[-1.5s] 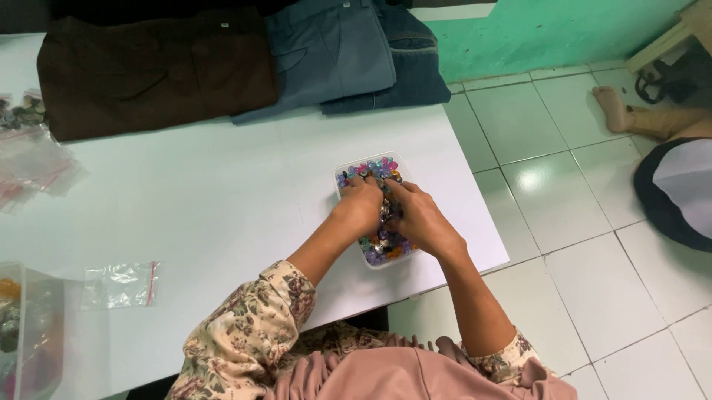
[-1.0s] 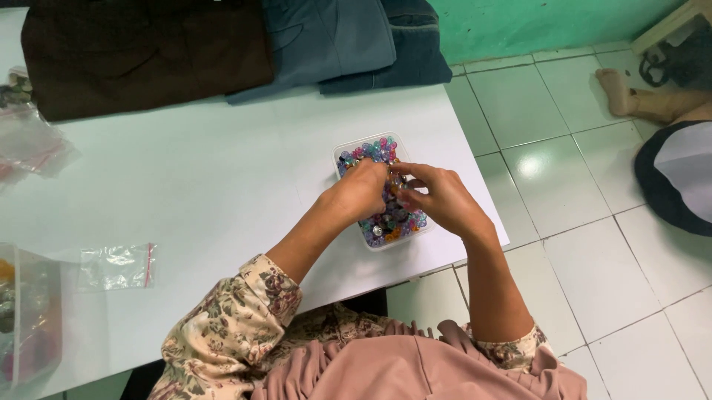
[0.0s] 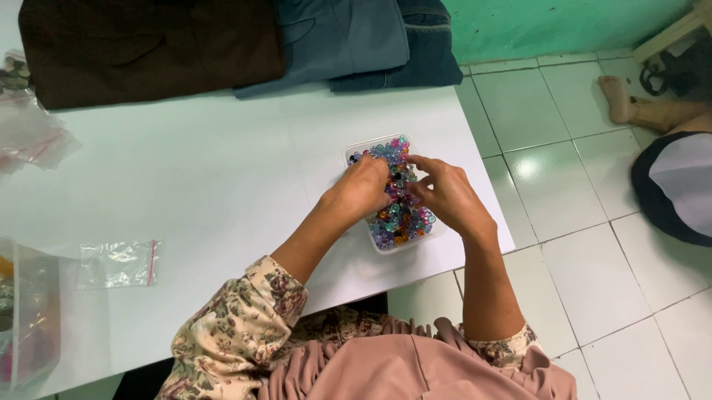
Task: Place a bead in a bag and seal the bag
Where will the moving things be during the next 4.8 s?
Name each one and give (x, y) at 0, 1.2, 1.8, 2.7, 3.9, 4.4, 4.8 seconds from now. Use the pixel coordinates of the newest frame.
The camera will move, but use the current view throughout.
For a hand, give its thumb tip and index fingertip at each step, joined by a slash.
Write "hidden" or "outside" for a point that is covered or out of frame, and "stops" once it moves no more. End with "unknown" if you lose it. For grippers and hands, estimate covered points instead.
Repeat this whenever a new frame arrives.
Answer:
dark metal button bead: hidden hidden hidden hidden (318, 200) (271, 200) (271, 197)
dark metal button bead: hidden hidden hidden hidden (351, 205) (278, 198) (277, 198)
left hand: (386, 204)/(377, 176) (271, 192)/(279, 179) (382, 205)/(397, 188) (371, 212)/(370, 208) (314, 206)/(307, 203) (265, 202)/(263, 206) (262, 198)/(259, 199)
right hand: (408, 194)/(404, 163) (382, 219)/(380, 194) (402, 208)/(400, 194) (394, 207)/(394, 206) (359, 205)/(356, 201) (287, 195)/(284, 194) (288, 199)/(284, 198)

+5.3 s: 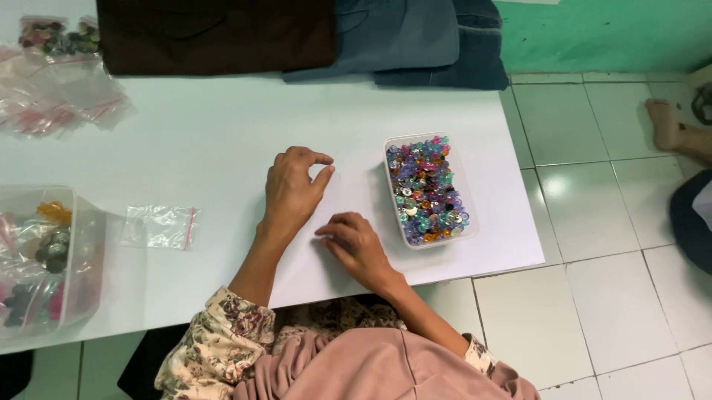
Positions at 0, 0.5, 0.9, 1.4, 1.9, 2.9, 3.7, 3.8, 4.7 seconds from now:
dark metal button bead: hidden hidden hidden hidden hidden (337, 206) (303, 196) (303, 196) (294, 190)
left hand: (329, 171)/(328, 166) (410, 176)/(413, 175) (406, 169)/(407, 167) (408, 181)/(409, 175) (414, 188)/(415, 185) (329, 211)/(327, 208) (296, 201)/(292, 203) (297, 201)/(292, 202) (371, 204)/(378, 197)
right hand: (323, 240)/(319, 231) (446, 192)/(440, 187) (430, 173)/(435, 171) (444, 164)/(444, 158) (454, 161)/(455, 151) (397, 190)/(394, 179) (314, 194)/(309, 176) (313, 196)/(308, 177) (392, 286)/(383, 281)

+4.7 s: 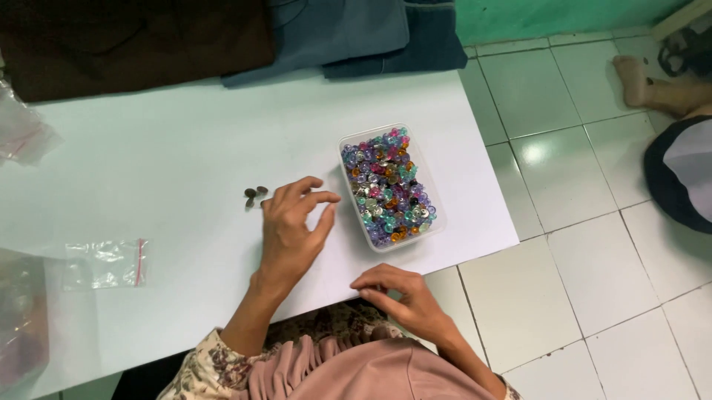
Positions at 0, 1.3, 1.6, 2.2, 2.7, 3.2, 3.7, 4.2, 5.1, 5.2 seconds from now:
dark metal button bead: hidden (392, 178) (324, 203) (262, 218) (252, 217) stops
dark metal button bead: hidden (402, 179) (326, 204) (271, 221) (268, 219) stops
left hand: (331, 207)/(337, 199) (391, 183)/(384, 177) (325, 211)/(317, 204) (260, 224)/(254, 222) (264, 229)/(261, 218) (350, 199)/(350, 194) (350, 185)/(348, 181) (360, 178)/(354, 178) (256, 235)/(252, 239) (255, 236)/(252, 239)
right hand: (361, 291)/(352, 287) (408, 183)/(409, 178) (338, 204)/(335, 201) (281, 219)/(280, 215) (293, 236)/(290, 225) (381, 262)/(371, 255) (398, 166)/(395, 160) (392, 168)/(396, 169) (276, 235)/(280, 233) (275, 235)/(280, 232)

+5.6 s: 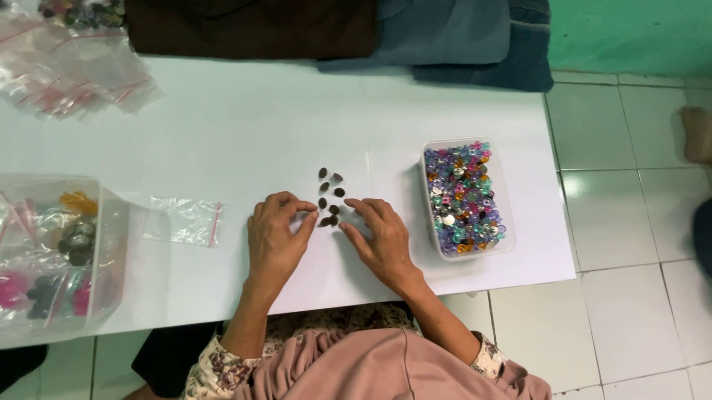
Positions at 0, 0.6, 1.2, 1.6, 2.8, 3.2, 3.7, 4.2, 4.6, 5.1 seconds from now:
small clear zip bag: (182, 221) (182, 221) (182, 221) (182, 221) (182, 221) (182, 221) (182, 221) (185, 215) (249, 183) (302, 135)
left hand: (314, 216)/(312, 213) (453, 184)/(444, 179) (436, 189)/(432, 185) (442, 191)/(434, 184) (324, 237)/(318, 234) (320, 237)/(314, 232) (205, 248)/(195, 241) (200, 255)/(194, 232) (250, 184)/(245, 184) (304, 139)/(298, 141)
right hand: (344, 221)/(347, 201) (475, 193)/(472, 189) (453, 182)/(455, 176) (456, 185)/(456, 183) (343, 231)/(340, 229) (341, 233)/(339, 229) (284, 231)/(274, 227) (216, 239)/(220, 236) (284, 172)/(270, 163) (318, 154)/(314, 142)

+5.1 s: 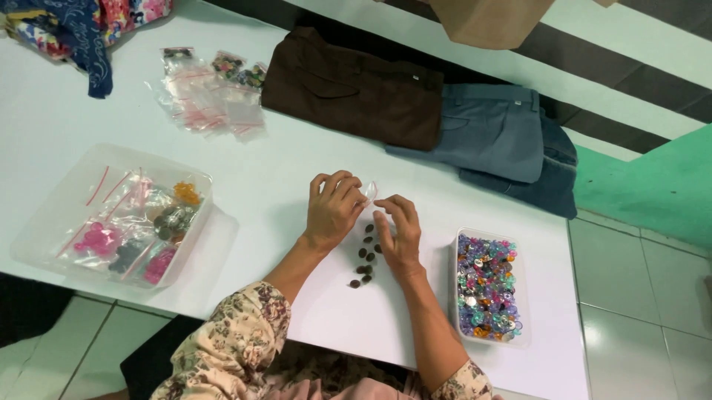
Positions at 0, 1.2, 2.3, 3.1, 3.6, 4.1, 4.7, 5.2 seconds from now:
small clear zip bag: (366, 194) (363, 206) (358, 199) (333, 187) (327, 184) (369, 209) (318, 180) (341, 183)
dark metal button bead: (377, 248) (377, 248) (377, 248) (377, 248) (368, 243) (397, 204) hidden hidden
dark metal button bead: (369, 257) (369, 257) (369, 257) (369, 257) (369, 257) (369, 257) (369, 257) (375, 229)
left hand: (364, 199)/(361, 198) (386, 218)/(370, 189) (380, 209)/(361, 183) (361, 191)/(336, 173) (350, 187)/(326, 171) (388, 221)/(374, 192) (337, 175)/(316, 161) (367, 194)/(342, 171)
right hand: (377, 211)/(376, 202) (394, 207)/(386, 200) (379, 212)/(381, 205) (391, 206)/(385, 203) (371, 247)/(368, 240) (399, 207)/(400, 200) (358, 239)/(361, 232) (374, 235)/(370, 225)

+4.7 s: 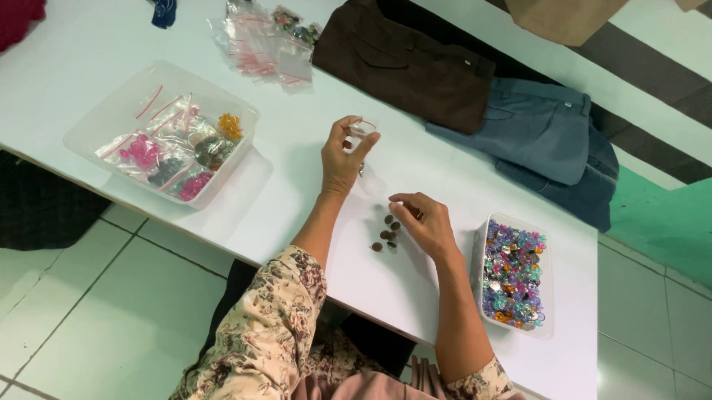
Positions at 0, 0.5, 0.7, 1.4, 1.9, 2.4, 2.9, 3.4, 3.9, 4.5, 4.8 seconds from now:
small clear zip bag: (358, 140) (381, 147) (395, 165) (390, 155) (377, 146) (393, 162) (393, 158) (381, 155) (392, 169) (378, 169) (404, 161)
dark metal button bead: (395, 226) (404, 200) (426, 180) hidden hidden hidden hidden hidden hidden hidden hidden
dark metal button bead: (392, 236) (392, 236) (392, 236) (392, 236) (383, 232) (425, 167) hidden hidden hidden hidden hidden
dark metal button bead: (392, 244) (392, 244) (392, 244) (392, 244) (392, 244) (392, 244) (392, 244) (360, 237) hidden hidden hidden
left hand: (380, 135)/(360, 121) (405, 160)/(383, 135) (415, 181)/(402, 148) (412, 166)/(396, 140) (396, 143)/(381, 129) (414, 179)/(401, 150) (412, 171)/(397, 145) (402, 156)/(388, 139) (413, 188)/(399, 155) (399, 171)/(375, 148) (395, 169)/(382, 138)
right hand: (388, 203)/(391, 198) (402, 205)/(400, 195) (425, 180)/(429, 172) (435, 187)/(432, 179) (386, 232)/(382, 224) (426, 170)/(429, 163) (415, 203)/(417, 200) (358, 242)/(357, 233) (416, 165)/(420, 155) (371, 188)/(396, 172) (397, 169)/(397, 171)

